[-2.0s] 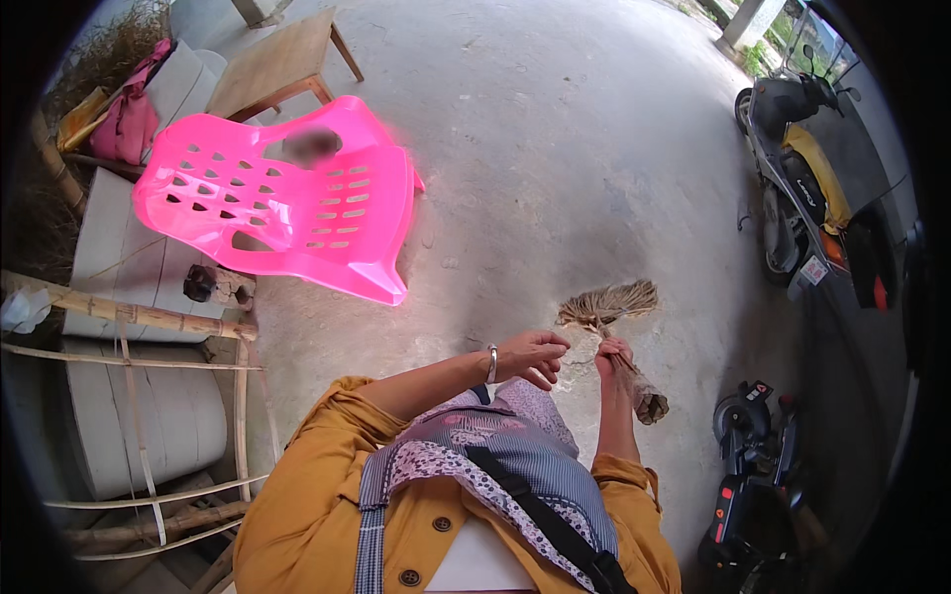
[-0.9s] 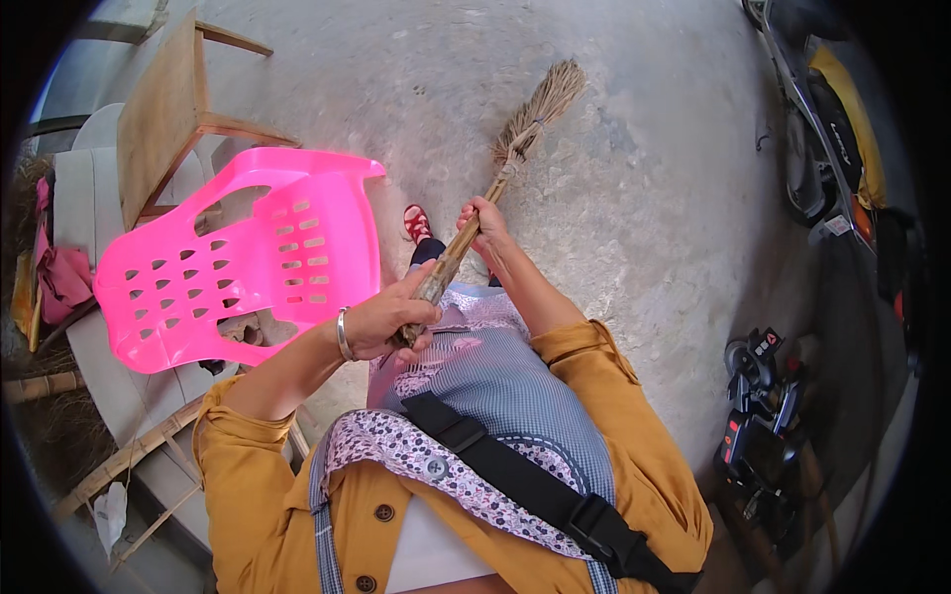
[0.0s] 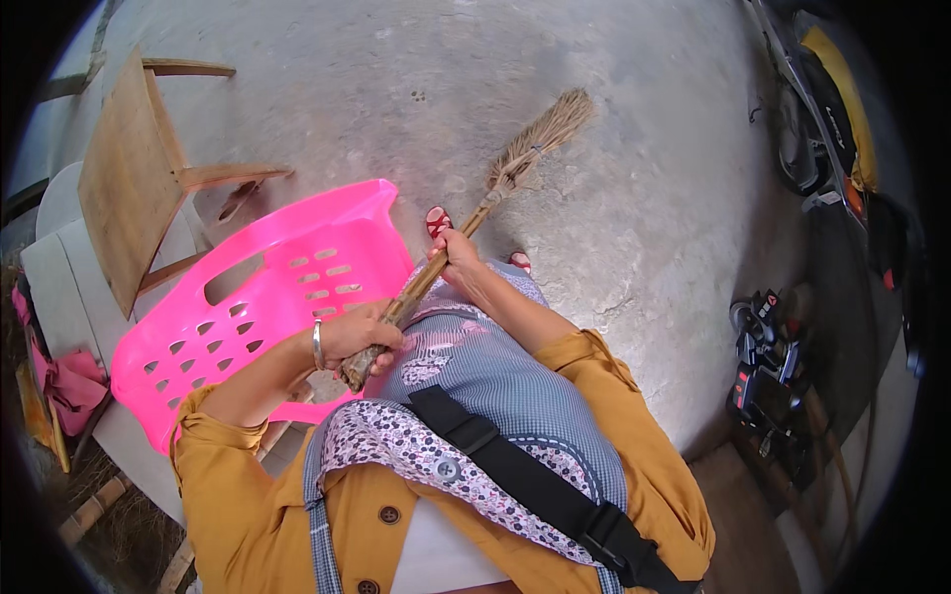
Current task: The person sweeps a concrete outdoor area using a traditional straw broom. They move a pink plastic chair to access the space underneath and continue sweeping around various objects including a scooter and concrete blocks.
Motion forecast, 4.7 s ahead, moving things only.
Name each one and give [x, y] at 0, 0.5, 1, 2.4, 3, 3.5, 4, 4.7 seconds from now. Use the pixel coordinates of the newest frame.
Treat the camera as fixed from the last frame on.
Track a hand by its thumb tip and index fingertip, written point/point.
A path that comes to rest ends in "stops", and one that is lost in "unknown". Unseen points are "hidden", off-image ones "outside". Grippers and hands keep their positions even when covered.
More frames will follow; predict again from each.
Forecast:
straw broom: [480, 214] [440, 196] [482, 219] [431, 69] [461, 81] [461, 117] [456, 88] [459, 74]
left hand: [407, 344]/[412, 326] [372, 305]/[370, 296] [388, 312]/[409, 308] [452, 114]/[450, 118] [528, 140]/[516, 138] [541, 258]/[505, 233] [532, 247]/[485, 207] [531, 214]/[486, 187]
right hand: [438, 235]/[442, 235] [404, 216]/[406, 216] [442, 236]/[442, 234] [407, 111]/[410, 114] [452, 134]/[454, 132] [464, 196]/[469, 196] [459, 150]/[463, 148] [466, 126]/[469, 124]

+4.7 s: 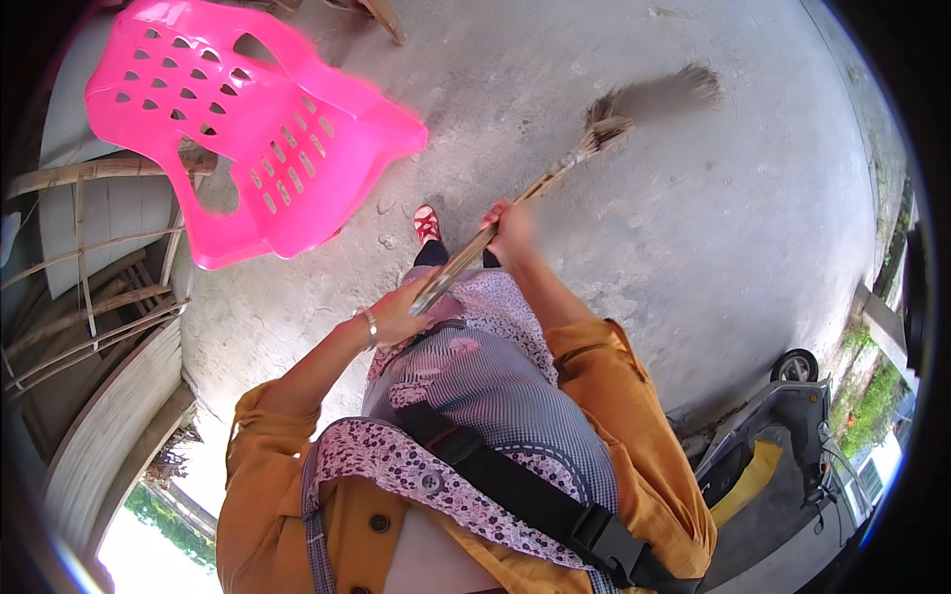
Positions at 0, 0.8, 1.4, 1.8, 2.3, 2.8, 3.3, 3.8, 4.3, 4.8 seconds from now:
straw broom: [541, 184] [519, 180] [609, 182] [582, 191] [601, 178] [447, 114] [334, 40] outside [301, 3] [270, 42]
pink plastic chair: [256, 134] [256, 134] [256, 134] [256, 134] [256, 134] [256, 134] [229, 112] [226, 106] [190, 151] [179, 155]
left hand: [432, 320]/[438, 266] [403, 342]/[416, 283] [541, 278]/[542, 260] [514, 309]/[518, 274] [540, 272]/[534, 274] [345, 112]/[386, 164] [364, 97]/[358, 81] [351, 84]/[354, 86] [276, 139]/[276, 137] [240, 99]/[264, 86]
right hand: [498, 205]/[499, 207] [458, 208]/[458, 208] [560, 184]/[561, 184] [534, 186]/[534, 190] [565, 166]/[569, 174] [444, 107]/[456, 108] [334, 44]/[344, 42] [309, 1]/outside [302, 19]/[308, 15] [293, 78]/[294, 76]

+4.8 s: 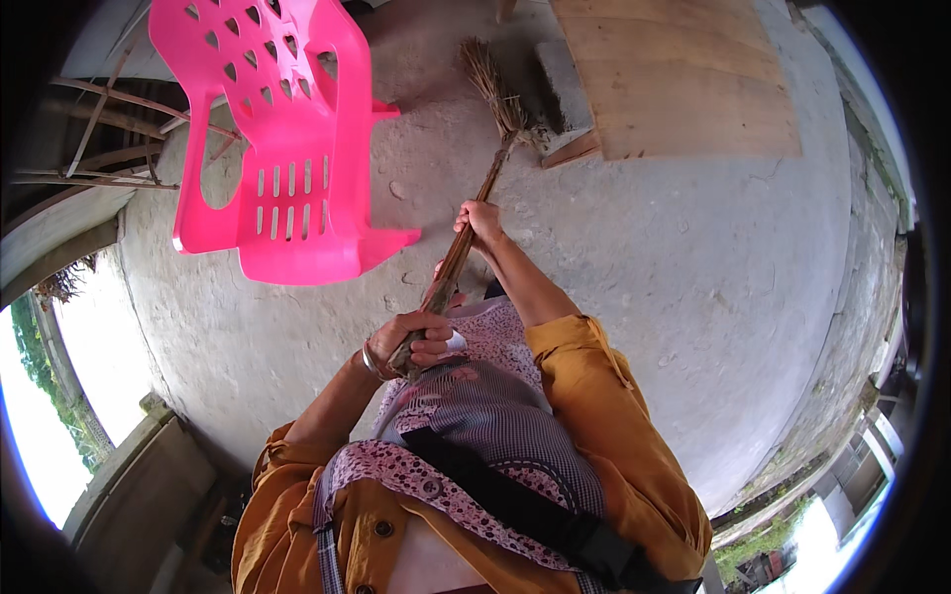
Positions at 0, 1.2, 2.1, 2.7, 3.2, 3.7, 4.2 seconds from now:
straw broom: [489, 181] [492, 200] [480, 218] [480, 232] [435, 193] [464, 302] [504, 376]
left hand: [440, 317]/[463, 302] [445, 342]/[458, 326] [416, 400]/[427, 378] [423, 392]/[435, 375] [410, 359]/[416, 318] [456, 428]/[456, 409] [490, 485]/[487, 485]
right hand: [462, 206]/[466, 210] [469, 229]/[470, 233] [447, 255]/[449, 258] [445, 268]/[447, 273] [415, 198]/[417, 209] [450, 284]/[451, 293] [482, 331]/[480, 337]

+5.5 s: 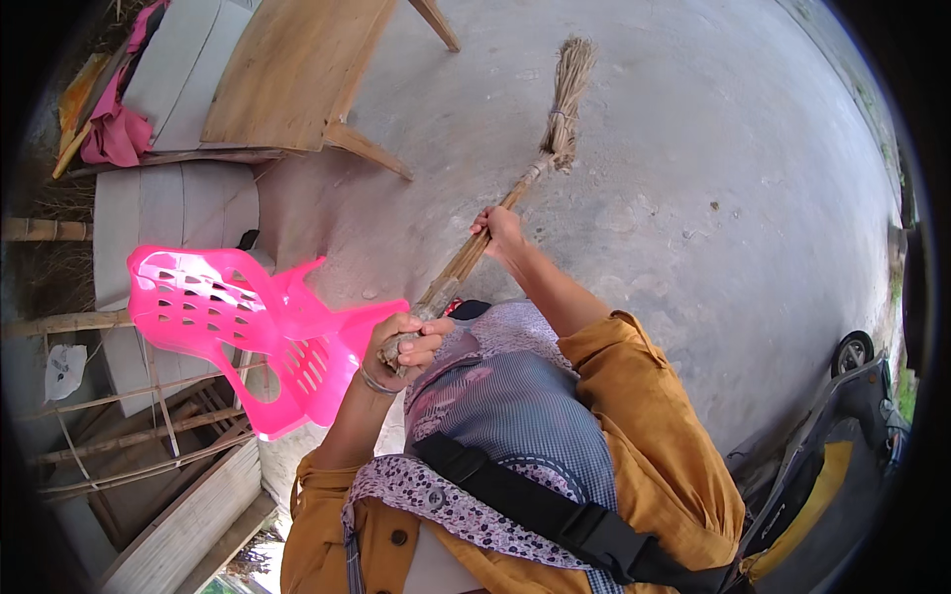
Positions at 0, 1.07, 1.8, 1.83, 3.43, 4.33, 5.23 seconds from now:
straw broom: [517, 192] [590, 97] [690, 252] [689, 271] [704, 105] [742, 135] [763, 149]
left hand: [413, 320]/[422, 329] [475, 118]/[472, 127] [620, 203]/[615, 224] [627, 215]/[619, 234] [677, 19]/[677, 35] [718, 59]/[718, 75] [743, 82]/[739, 97]
right hand: [485, 213]/[484, 211] [558, 125]/[558, 124] [644, 233]/[642, 237] [645, 247]/[643, 251] [669, 100]/[668, 101] [710, 136]/[707, 139] [716, 136]/[718, 138]

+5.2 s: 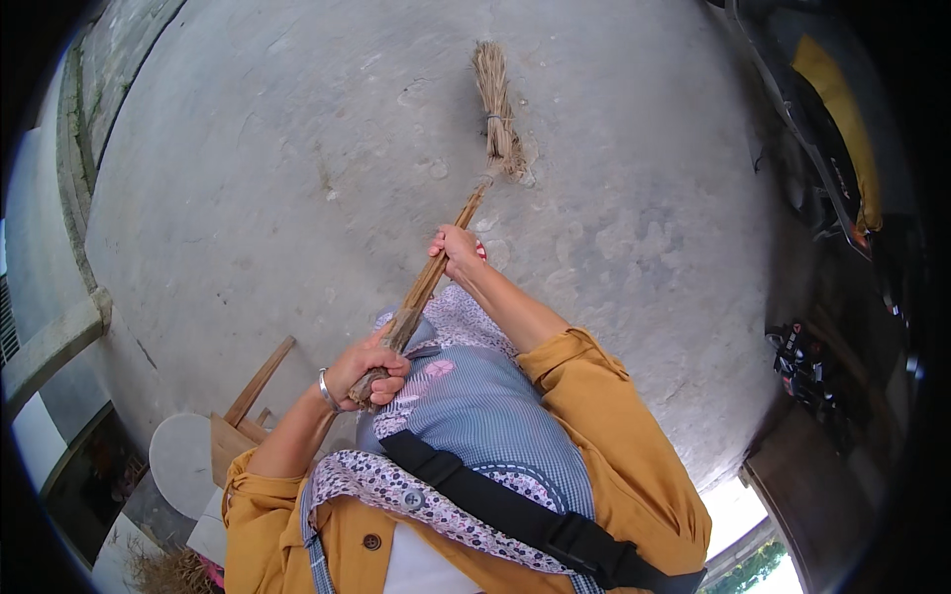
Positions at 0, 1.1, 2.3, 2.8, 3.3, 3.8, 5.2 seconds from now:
straw broom: [473, 205] [442, 206] [443, 154] [344, 228] [362, 275] [290, 289] [291, 222]
left hand: [401, 359]/[412, 324] [408, 344]/[408, 332] [392, 273]/[388, 288] [360, 359]/[369, 334] [317, 388]/[316, 400] [280, 426]/[284, 390] [225, 342]/[225, 351]
right hand: [440, 229]/[444, 233] [424, 232]/[426, 234] [432, 175]/[433, 180] [358, 246]/[359, 245] [372, 291]/[370, 288] [305, 299]/[309, 303] [299, 255]/[293, 259]

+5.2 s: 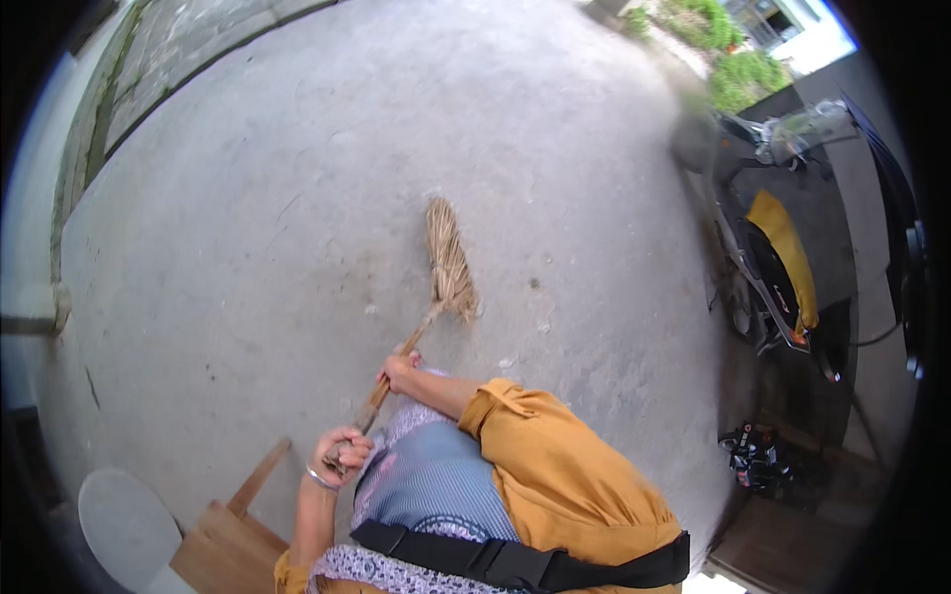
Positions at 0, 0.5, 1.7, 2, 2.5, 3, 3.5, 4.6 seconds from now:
straw broom: [421, 330] [339, 303] [259, 372] [213, 349] [260, 380] [175, 317] [226, 240] [192, 194]
left hand: [350, 432]/[349, 441] [318, 424]/[322, 403] [208, 461]/[220, 442] [194, 459]/[203, 435] [202, 450]/[205, 451] [157, 398]/[164, 378] [170, 307]/[178, 300] [132, 238]/[129, 242]
right hand: [387, 361]/[380, 363] [338, 332]/[339, 335] [274, 392]/[272, 394] [229, 371]/[232, 375] [279, 393]/[278, 393] [194, 328]/[196, 330] [244, 280]/[242, 278] [207, 239]/[204, 238]

